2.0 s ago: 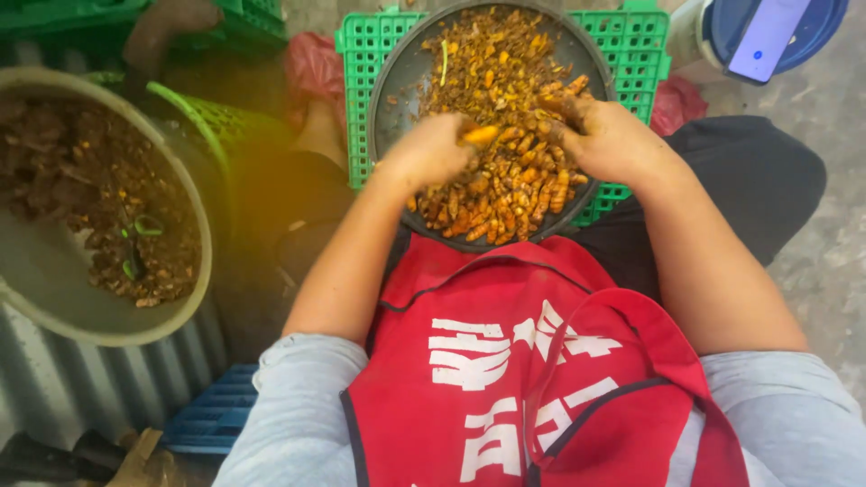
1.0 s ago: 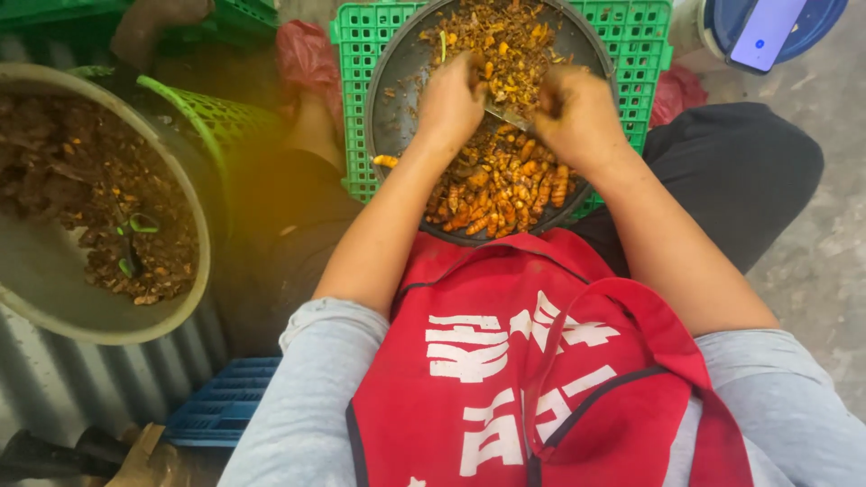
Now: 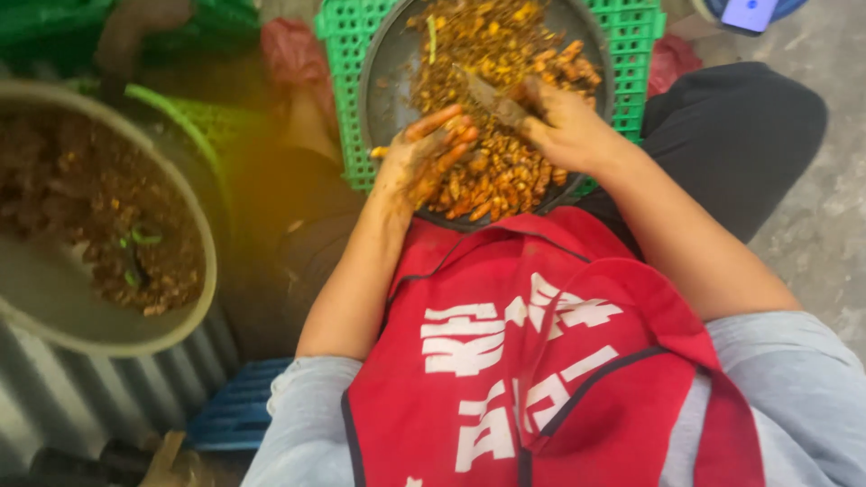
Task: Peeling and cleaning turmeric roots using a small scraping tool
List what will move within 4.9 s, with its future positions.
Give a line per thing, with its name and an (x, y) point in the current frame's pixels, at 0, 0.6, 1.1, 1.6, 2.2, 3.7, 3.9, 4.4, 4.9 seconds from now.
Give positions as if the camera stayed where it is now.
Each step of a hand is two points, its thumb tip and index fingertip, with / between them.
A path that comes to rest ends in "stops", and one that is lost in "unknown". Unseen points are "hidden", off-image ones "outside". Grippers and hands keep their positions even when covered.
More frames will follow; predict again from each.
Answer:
small scraping knife: (498, 103) (488, 111) (492, 113) (487, 139) (502, 122) (505, 130) (502, 118) (515, 103) (512, 112)
left hand: (450, 133)/(458, 112) (477, 138)/(489, 120) (478, 141)/(490, 119) (479, 147)/(496, 117) (481, 147)/(496, 122) (484, 138)/(494, 118) (487, 133)/(491, 113) (484, 127)/(486, 107) (486, 130)/(482, 115)
right hand: (512, 116)/(506, 108) (483, 152)/(526, 114) (492, 151)/(531, 121) (498, 155)/(534, 142) (491, 163)/(542, 138) (490, 160)/(548, 130) (484, 160)/(544, 122) (499, 145)/(542, 116) (503, 146)/(539, 117)

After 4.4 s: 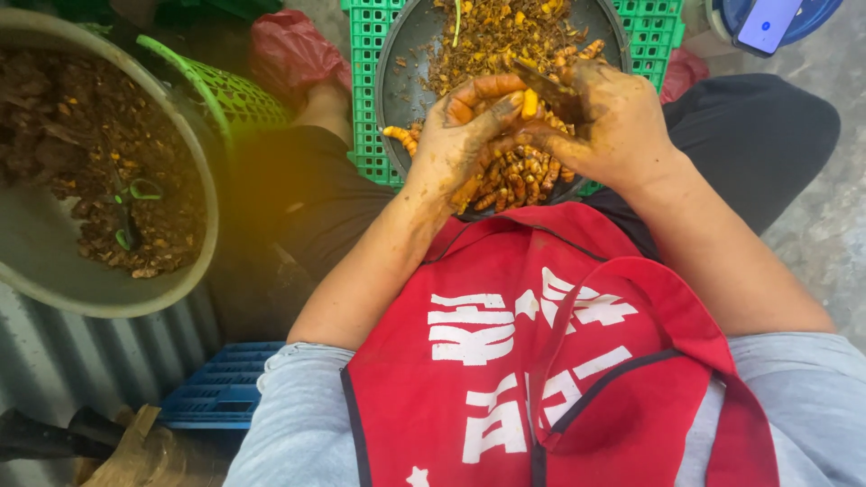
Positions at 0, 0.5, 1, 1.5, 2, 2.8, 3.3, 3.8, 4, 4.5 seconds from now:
small scraping knife: (544, 87) (540, 96) (544, 120) (543, 104) (545, 94) (545, 103) (539, 120) (545, 98) (540, 91) (541, 101)
right hand: (523, 129)/(570, 103) (528, 130)/(567, 104) (527, 136)/(579, 126) (519, 137)/(576, 121) (517, 149)/(568, 108) (523, 136)/(573, 121) (517, 139)/(565, 126) (520, 139)/(570, 116) (516, 139)/(563, 96) (523, 133)/(576, 117)

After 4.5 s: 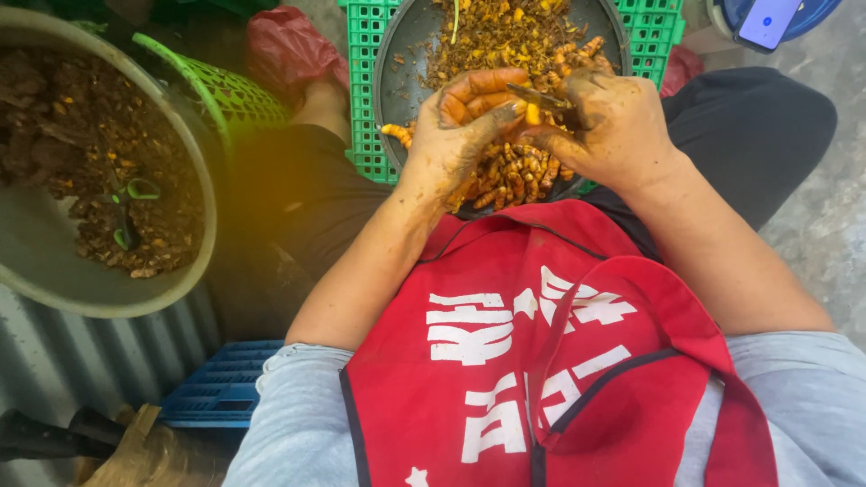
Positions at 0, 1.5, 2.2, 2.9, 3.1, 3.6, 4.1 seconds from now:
small scraping knife: (541, 99) (547, 116) (534, 116) (557, 89) (560, 74) (547, 118) (541, 111)
short turmeric root: (532, 114) (535, 105) (531, 104) (518, 110) (491, 117) hidden hidden
left hand: (517, 112)/(519, 76) (518, 113)/(524, 81) (517, 114)/(503, 95) (507, 114)/(488, 97) (488, 110)/(476, 103) outside (441, 123)/(432, 96)
right hand: (523, 131)/(577, 115) (526, 131)/(577, 122) (525, 130)/(571, 127) (538, 106)/(572, 128) (553, 98)/(585, 109) (553, 140)/(576, 138) (545, 139)/(562, 129)

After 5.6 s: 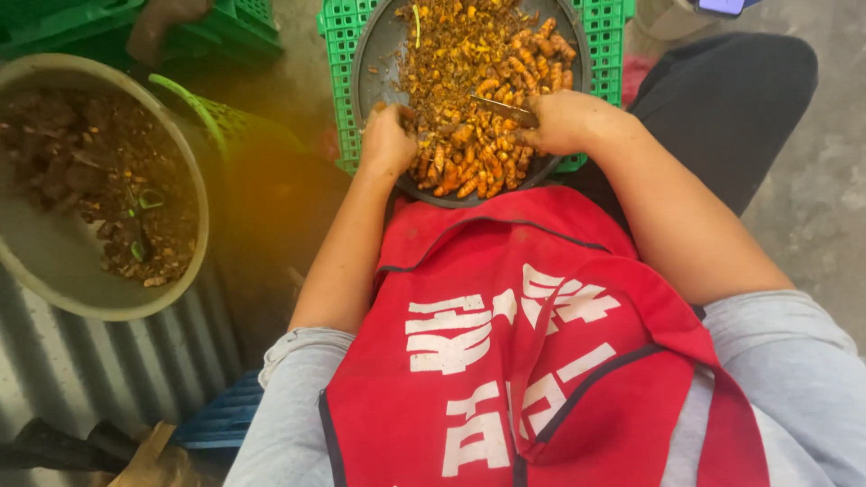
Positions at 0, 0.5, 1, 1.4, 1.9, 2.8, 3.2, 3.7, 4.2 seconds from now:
small scraping knife: (506, 108) (476, 73) outside outside outside outside (471, 7) outside (462, 23)
long turmeric root: hidden (416, 84) (455, 9) (435, 4) outside (466, 24) (468, 29) (451, 14) (452, 19)
left hand: (406, 127)/(412, 114) (411, 74)/(408, 60) outside outside outside (446, 22)/outside (454, 20)/(462, 24) outside (430, 5)/outside
right hand: (516, 136)/(540, 121) (513, 93)/(498, 70) (462, 54)/outside (457, 62)/outside (454, 45)/outside (460, 73)/(508, 15) (464, 66)/(512, 36) (462, 55)/outside (457, 63)/(505, 21)

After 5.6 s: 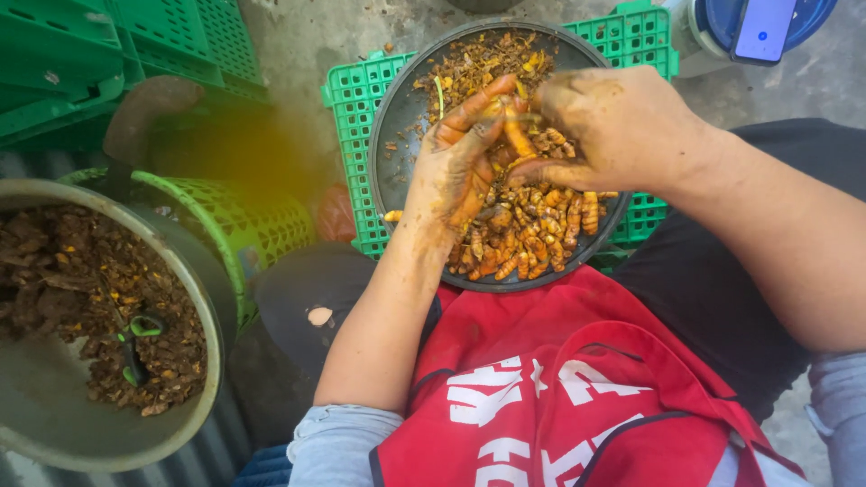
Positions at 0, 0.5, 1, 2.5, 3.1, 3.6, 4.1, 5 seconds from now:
small scraping knife: (533, 103) (522, 122) (515, 134) (514, 103) (524, 107) (515, 140) hidden hidden
long turmeric root: (516, 133) (520, 141) (514, 131) (505, 132) (505, 130) (501, 114) (485, 106) (492, 107)
left hand: (502, 121)/(508, 85) (508, 128)/(517, 87) (501, 121)/(511, 88) (492, 123)/(495, 81) (493, 121)/(495, 82) (489, 111)/(494, 74) (483, 110)/(480, 66) (492, 125)/(484, 83)
right hand: (515, 178)/(558, 121) (522, 185)/(568, 115) (518, 183)/(563, 126) (509, 165)/(546, 108) (511, 166)/(555, 121) (512, 155)/(535, 134) (543, 105)/(508, 76) (515, 105)/(497, 48)

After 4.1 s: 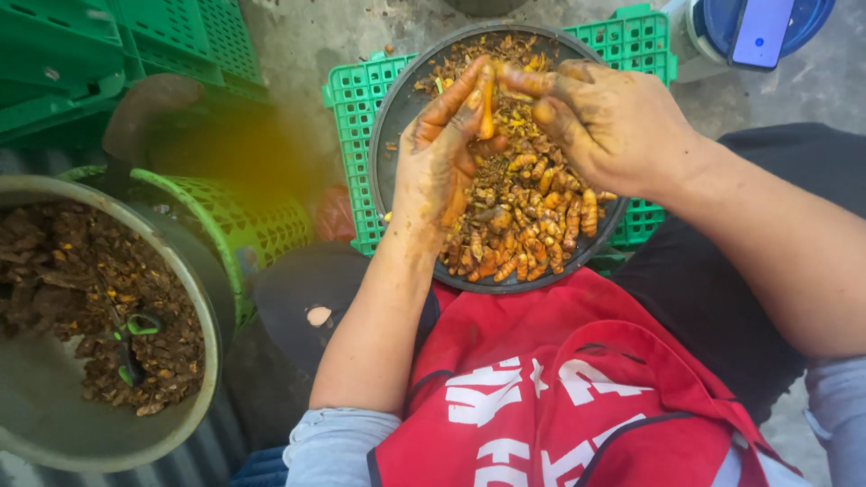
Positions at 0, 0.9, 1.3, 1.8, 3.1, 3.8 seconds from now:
small scraping knife: hidden hidden (512, 107) hidden hidden (582, 169)
left hand: (484, 113)/(481, 69) (493, 127)/(485, 86) (499, 131)/(483, 87) (501, 132)/(492, 103) (500, 134)/(477, 96) (500, 134)/(476, 104)
right hand: (544, 108)/(510, 79) (516, 108)/(499, 52) (515, 123)/(497, 56) (515, 124)/(499, 54) (516, 128)/(496, 65) (527, 101)/(511, 88)

